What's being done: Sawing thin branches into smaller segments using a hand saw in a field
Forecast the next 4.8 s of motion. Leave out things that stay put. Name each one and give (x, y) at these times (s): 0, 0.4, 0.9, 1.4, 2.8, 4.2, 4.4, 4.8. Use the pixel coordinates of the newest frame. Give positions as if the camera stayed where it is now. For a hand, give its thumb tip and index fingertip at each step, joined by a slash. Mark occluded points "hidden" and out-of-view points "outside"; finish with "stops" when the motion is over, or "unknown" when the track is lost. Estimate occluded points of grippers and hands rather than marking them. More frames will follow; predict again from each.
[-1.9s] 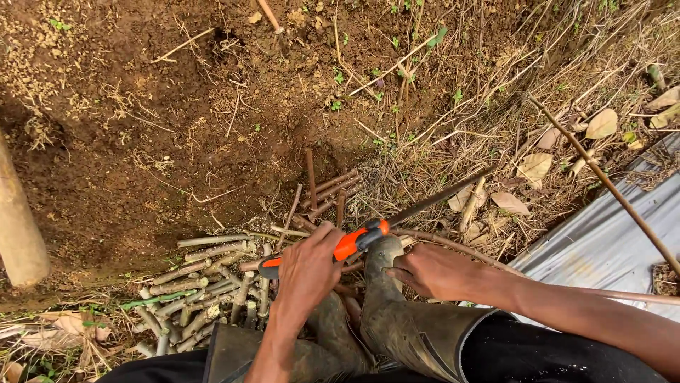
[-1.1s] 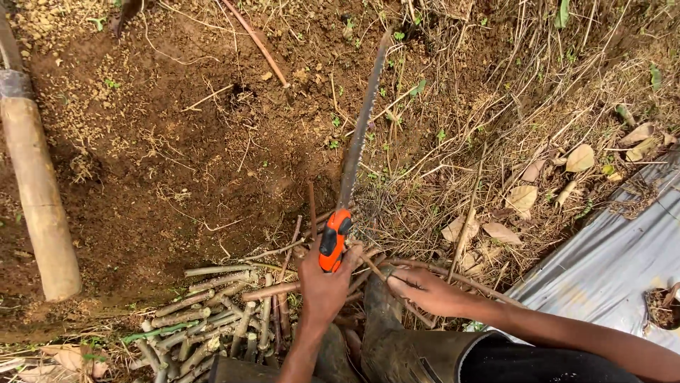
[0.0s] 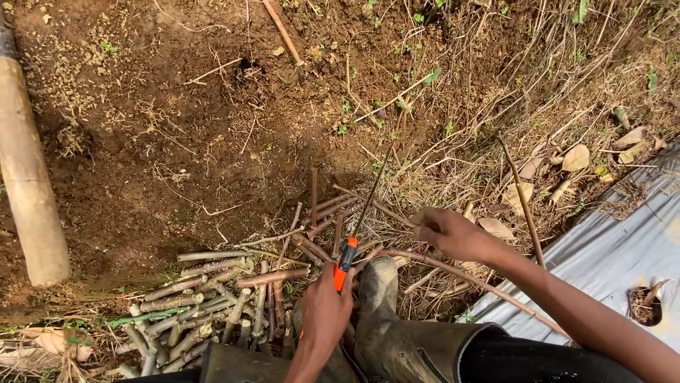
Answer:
hand saw with orange and black handle: (351, 244) (350, 256) (370, 261) (345, 274) (377, 207) (342, 208) (357, 195) (343, 179)
thin brown branch: (473, 250) (485, 235) (460, 237) (449, 244) (465, 266) (428, 297) (438, 296) (473, 258)
left hand: (351, 275)/(342, 273) (352, 290)/(340, 284) (363, 303)/(355, 289) (339, 309)/(327, 289) (367, 234)/(361, 226) (352, 239)/(343, 233) (374, 229)/(364, 225) (361, 211)/(353, 211)
right hand: (413, 232)/(412, 233) (421, 215)/(433, 231) (411, 221)/(420, 225) (404, 225)/(403, 215) (405, 245)/(420, 260) (386, 272)/(386, 267) (404, 274)/(396, 270) (446, 236)/(436, 251)

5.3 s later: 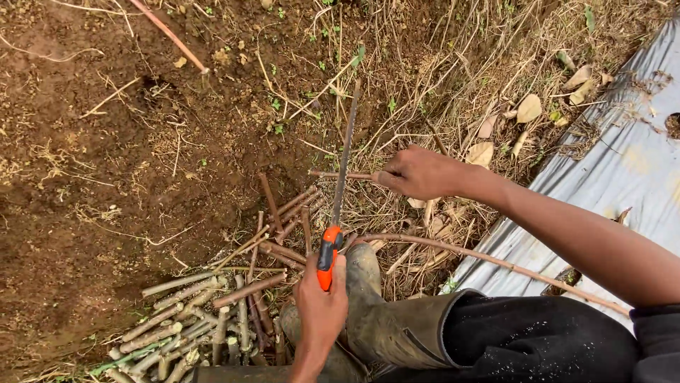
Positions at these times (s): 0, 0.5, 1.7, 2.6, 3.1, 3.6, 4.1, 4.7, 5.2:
hand saw with orange and black handle: (334, 232) (352, 241) (371, 250) (356, 225) (345, 194) (347, 201) (328, 203) (296, 209) (322, 204)
thin brown branch: (420, 178) (413, 176) (448, 187) (411, 218) (420, 219) (419, 229) (414, 226) (393, 215) (372, 228)
short brown cut branch segment: hidden hidden hidden hidden hidden hidden (312, 223) (263, 226) (272, 238)
left hand: (342, 262)/(338, 262) (355, 278)/(349, 267) (372, 282)/(363, 278) (359, 254)/(355, 253) (344, 224)/(342, 221) (345, 233)/(343, 234) (334, 236)/(329, 237) (303, 236)/(300, 232) (348, 226)/(351, 235)
right hand: (374, 181)/(395, 193) (374, 179)/(396, 190) (412, 190)/(426, 201) (380, 213)/(392, 221) (378, 219)/(399, 229) (376, 226)/(401, 235) (371, 230)/(386, 234) (372, 213)/(356, 214) (353, 212)/(344, 201)

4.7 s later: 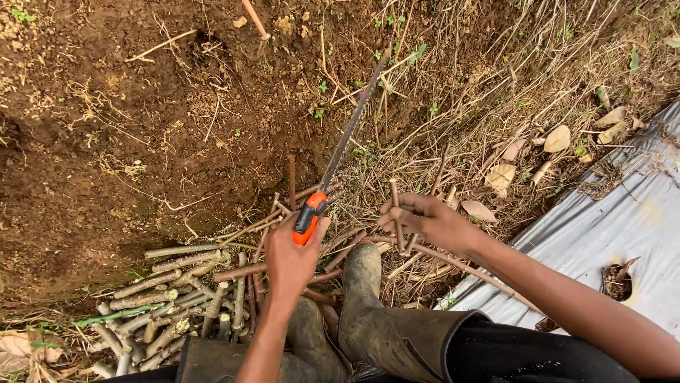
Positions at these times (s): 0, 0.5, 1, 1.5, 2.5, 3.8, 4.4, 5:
hand saw with orange and black handle: (318, 199) (347, 200) (329, 193) (273, 196) (276, 223) (342, 266) (346, 266) (343, 273)
thin brown branch: (420, 226) (396, 234) (419, 242) (427, 250) (486, 201) (465, 221) (460, 229) (442, 239)
short brown cut branch segment: hidden (369, 208) (336, 207) (276, 195) (282, 234) (291, 258) stops
left hand: (320, 229)/(317, 223) (370, 227)/(371, 238) (348, 221)/(347, 230) (293, 217)/(283, 216) (293, 250)/(288, 253) (344, 299)/(335, 289) (347, 298)/(335, 275) (342, 305)/(329, 297)
right hand: (399, 219)/(381, 217) (381, 215)/(372, 202) (370, 269)/(375, 258) (384, 237)/(386, 236) (417, 170)/(408, 153) (382, 203)/(381, 191) (389, 205)/(387, 199) (380, 213)/(385, 223)

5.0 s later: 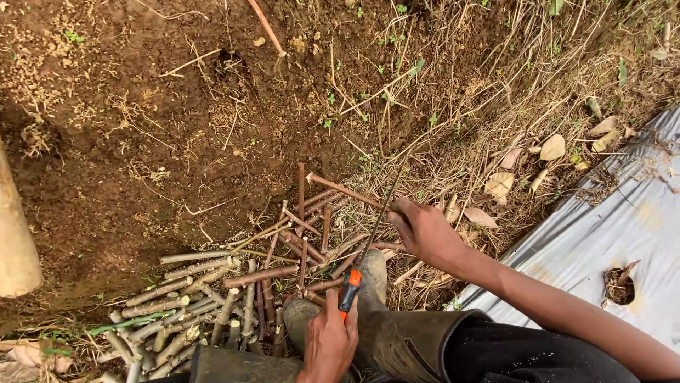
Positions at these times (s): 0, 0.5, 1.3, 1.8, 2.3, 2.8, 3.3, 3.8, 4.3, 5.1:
hand saw with orange and black handle: (355, 276) (355, 274) (352, 276) (354, 271) (355, 272) (355, 267) (355, 268) (354, 268) (354, 272) (326, 229)
thin brown branch: (452, 239) (457, 249) (445, 241) (441, 242) (440, 249) (434, 243) (435, 237) (430, 252) (434, 245) (449, 238)
left hand: (355, 307)/(342, 300) (356, 300)/(345, 301) (352, 306)/(343, 299) (355, 301)/(343, 294) (354, 302)/(343, 296) (354, 298)/(344, 290) (354, 300)/(345, 292) (352, 300)/(343, 291) (354, 303)/(339, 287) (329, 258)/(321, 249)
right hand: (391, 216)/(396, 226) (390, 223)/(391, 222) (402, 226)/(389, 208) (389, 223)/(393, 224) (384, 234)/(393, 231) (383, 229)/(391, 229) (385, 226)/(395, 234) (390, 239)/(392, 248) (383, 229)/(392, 233) (368, 252)/(381, 248)

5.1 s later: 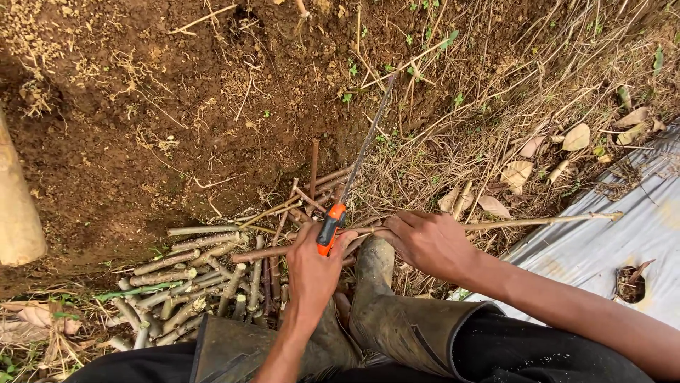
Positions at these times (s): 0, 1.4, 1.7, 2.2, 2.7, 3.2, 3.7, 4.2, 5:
hand saw with orange and black handle: (338, 210) (333, 210) (318, 206) (270, 200) (316, 210) (343, 231) (326, 229) (406, 208) (396, 217)
thin brown branch: (467, 227) (455, 212) (448, 215) (419, 212) (430, 206) (419, 209) (390, 189) (486, 174) (453, 166)
short brown cut branch segment: hidden hidden (324, 239) (293, 216) (289, 209) (309, 219) stops
left hand: (340, 239)/(332, 230) (348, 245)/(347, 233) (345, 240)/(341, 236) (312, 225)/(304, 218) (329, 245)/(333, 248) (350, 268)/(344, 257) (360, 258)/(356, 251) (405, 253)/(399, 245) (395, 248)/(386, 247)
right hand: (381, 236)/(394, 233) (410, 228)/(366, 216) (390, 237)/(368, 210) (400, 217)/(392, 206) (412, 200)/(399, 200) (409, 207)/(402, 204) (403, 203)/(391, 196) (482, 172)/(466, 183) (454, 173)/(445, 178)

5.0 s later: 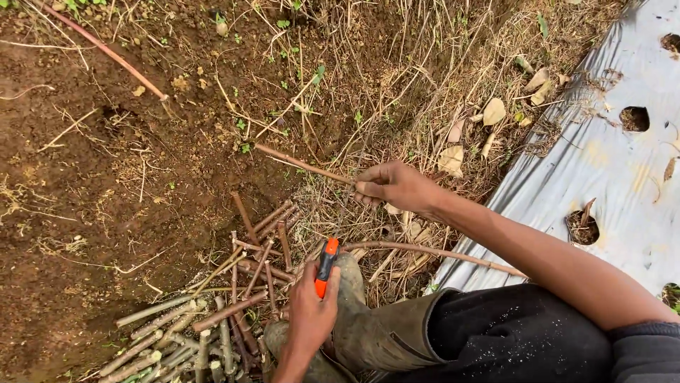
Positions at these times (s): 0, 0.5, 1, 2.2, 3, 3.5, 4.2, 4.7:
hand saw with orange and black handle: (333, 245) (334, 252) (319, 252) (337, 254) (332, 251) (332, 254) (332, 255) (324, 248)
thin brown branch: (361, 185) (358, 194) (343, 196) (358, 185) (344, 200) (345, 211) (352, 198) (343, 211)
left hand: (338, 275)/(332, 276) (338, 283)/(331, 276) (330, 274)/(324, 283) (344, 294)/(341, 284) (336, 290)/(333, 276) (339, 288)/(332, 271) (339, 288)/(335, 275) (333, 278)/(332, 273)
right hand: (363, 191)/(358, 198) (359, 193)/(363, 208) (351, 196)/(357, 202) (357, 190)/(364, 187) (354, 202)/(352, 198) (347, 214)/(360, 221) (362, 206)/(356, 196) (340, 215)/(345, 214)

